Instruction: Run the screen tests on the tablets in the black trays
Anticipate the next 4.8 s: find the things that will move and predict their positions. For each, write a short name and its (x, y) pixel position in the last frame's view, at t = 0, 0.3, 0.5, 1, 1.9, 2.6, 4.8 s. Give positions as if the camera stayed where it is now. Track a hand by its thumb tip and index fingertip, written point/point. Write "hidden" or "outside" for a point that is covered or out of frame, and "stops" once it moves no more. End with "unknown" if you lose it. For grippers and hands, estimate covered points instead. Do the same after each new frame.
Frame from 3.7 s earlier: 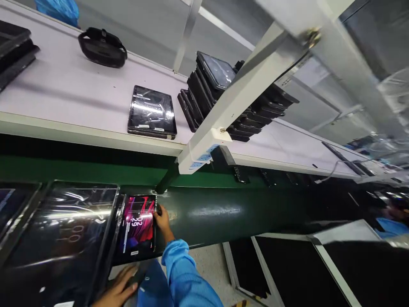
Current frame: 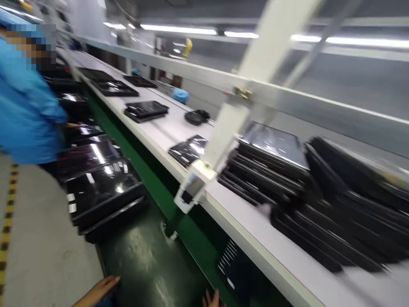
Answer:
film-covered tablet in black tray, one white label: (88, 156) (88, 156) (88, 156) (82, 150) (81, 151) (82, 151) (87, 158)
film-covered tablet in black tray, two white labels: (104, 188) (104, 188) (104, 188) (101, 190) (97, 175) stops

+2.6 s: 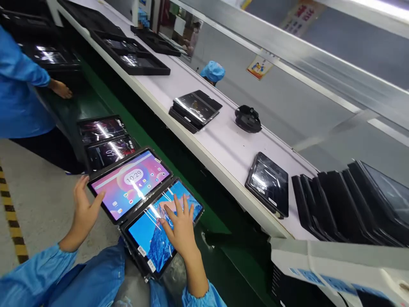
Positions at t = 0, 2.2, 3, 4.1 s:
right hand: (164, 220)/(163, 208) (163, 165)/(164, 158) (158, 165)/(156, 158) (163, 165)/(160, 156)

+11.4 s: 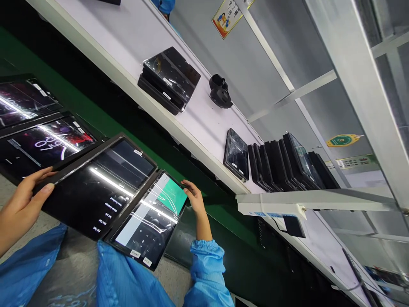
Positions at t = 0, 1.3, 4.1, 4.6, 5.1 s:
right hand: (184, 188)/(183, 181) (156, 234)/(153, 220) (181, 193)/(183, 185) (167, 207)/(160, 202) (173, 218)/(169, 207)

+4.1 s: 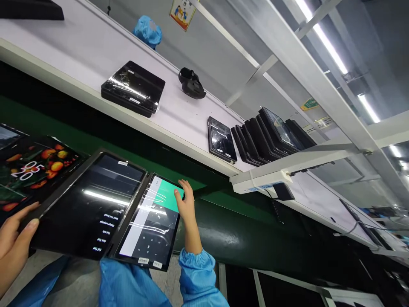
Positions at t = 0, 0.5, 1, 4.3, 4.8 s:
right hand: (176, 190)/(177, 182) (164, 206)/(156, 204) (173, 216)/(166, 206) (180, 189)/(179, 183) (184, 196)/(188, 189)

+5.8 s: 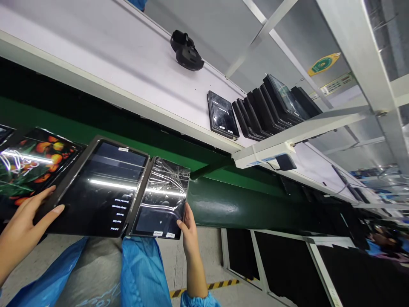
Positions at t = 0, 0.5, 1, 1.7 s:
left hand: (61, 203)/(55, 187) (62, 202)/(56, 185) (78, 213)/(57, 187) (79, 213)/(60, 187)
right hand: (179, 219)/(186, 202) (181, 172)/(190, 164) (183, 170)/(189, 163) (184, 169)/(189, 163)

